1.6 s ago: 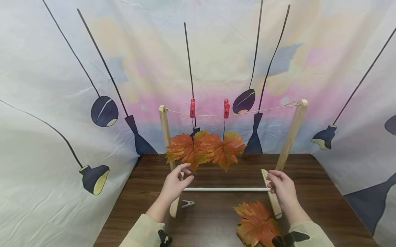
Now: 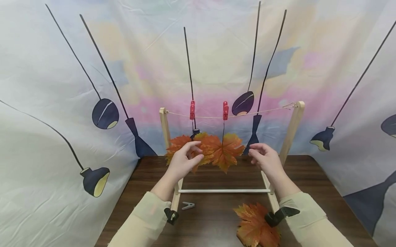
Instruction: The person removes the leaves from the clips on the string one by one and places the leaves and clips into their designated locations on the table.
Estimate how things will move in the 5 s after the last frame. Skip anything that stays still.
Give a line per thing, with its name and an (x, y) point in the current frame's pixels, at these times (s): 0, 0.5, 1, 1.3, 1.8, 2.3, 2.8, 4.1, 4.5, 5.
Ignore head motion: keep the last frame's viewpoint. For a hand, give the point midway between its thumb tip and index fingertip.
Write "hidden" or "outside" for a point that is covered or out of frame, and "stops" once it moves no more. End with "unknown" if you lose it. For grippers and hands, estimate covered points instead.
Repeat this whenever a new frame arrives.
left hand: (197, 149) (196, 144) (197, 136) (200, 133) (205, 127) (209, 121) (211, 117) (216, 108) (218, 107) (221, 105)
right hand: (245, 148) (241, 145) (239, 142) (237, 141) (235, 139) (233, 137) (228, 133) (225, 132) (223, 131) (221, 130)

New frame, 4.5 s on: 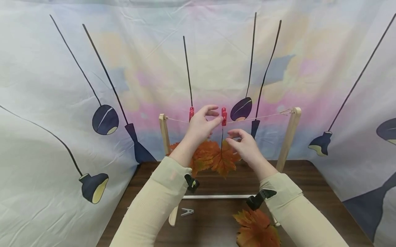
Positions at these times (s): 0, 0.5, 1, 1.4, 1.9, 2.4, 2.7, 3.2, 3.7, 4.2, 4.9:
red clothespin: (224, 117) (224, 117) (224, 115) (225, 116) (224, 117) (224, 118) (224, 118) (221, 113) (221, 114) (222, 121) (217, 128)
orange maple leaf: (222, 158) (222, 158) (222, 158) (219, 158) (223, 159) (224, 161) (224, 163) (225, 165) (226, 168) (227, 171) (227, 174)
left hand: (216, 112) (219, 110) (221, 112) (222, 110) (223, 111) (222, 111) (222, 112) (218, 108) (217, 109) (217, 116) (212, 123)
right hand: (222, 136) (219, 135) (217, 135) (217, 137) (218, 138) (219, 140) (219, 141) (220, 143) (221, 145) (223, 147) (225, 151)

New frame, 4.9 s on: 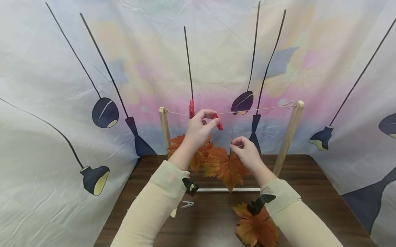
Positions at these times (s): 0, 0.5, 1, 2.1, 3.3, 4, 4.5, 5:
red clothespin: (218, 122) (216, 127) (215, 134) (210, 146) (204, 163) (204, 169) (199, 177) (197, 183)
orange maple leaf: (228, 168) (227, 172) (227, 177) (227, 183) (229, 188) (232, 190) (234, 193) (234, 196)
left hand: (213, 117) (211, 122) (209, 130) (204, 143) (199, 160) (198, 168) (195, 174) (190, 181)
right hand: (226, 146) (228, 148) (229, 153) (232, 161) (237, 168) (241, 171) (243, 173) (245, 176)

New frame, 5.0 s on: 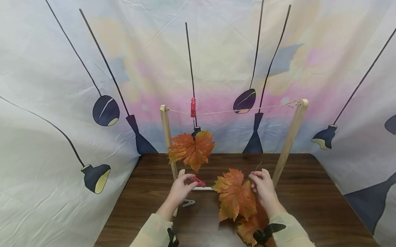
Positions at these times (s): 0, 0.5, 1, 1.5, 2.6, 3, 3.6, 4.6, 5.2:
red clothespin: (198, 182) (194, 190) (194, 198) (193, 204) (189, 210) (186, 212) (185, 212) (188, 213) (189, 214)
orange maple leaf: (236, 195) (236, 200) (236, 207) (238, 210) (242, 213) (243, 214) (245, 216) stops
left hand: (191, 180) (188, 191) (187, 199) (185, 205) (181, 211) (178, 214) (178, 214) stops
right hand: (246, 175) (247, 182) (247, 188) (251, 193) (256, 196) (257, 197) (260, 200) (262, 202) (263, 203)

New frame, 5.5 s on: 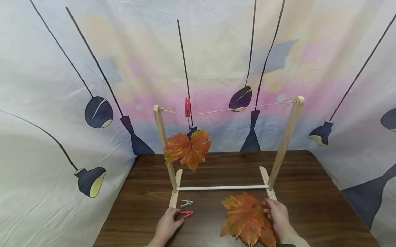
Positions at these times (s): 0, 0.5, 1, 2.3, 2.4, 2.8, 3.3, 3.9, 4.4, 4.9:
left hand: (178, 218) (177, 215) (178, 212) (173, 200) (173, 199) (173, 194) (171, 189) (169, 179) (169, 172) (170, 168)
right hand: (261, 202) (265, 202) (267, 202) (264, 191) (264, 189) (263, 184) (261, 180) (258, 175) (255, 169) (252, 164)

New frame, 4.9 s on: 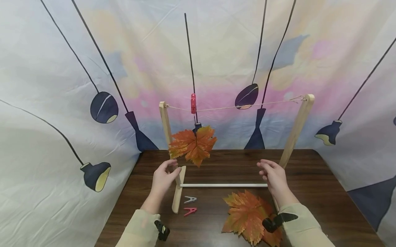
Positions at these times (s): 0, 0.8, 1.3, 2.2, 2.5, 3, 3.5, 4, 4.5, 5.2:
left hand: (174, 165) (175, 164) (181, 161) (177, 153) (178, 147) (181, 140) (180, 134) (180, 130) (180, 123) (183, 112)
right hand: (257, 163) (254, 158) (250, 156) (247, 154) (247, 153) (250, 148) (248, 145) (245, 140) (242, 138) (236, 134)

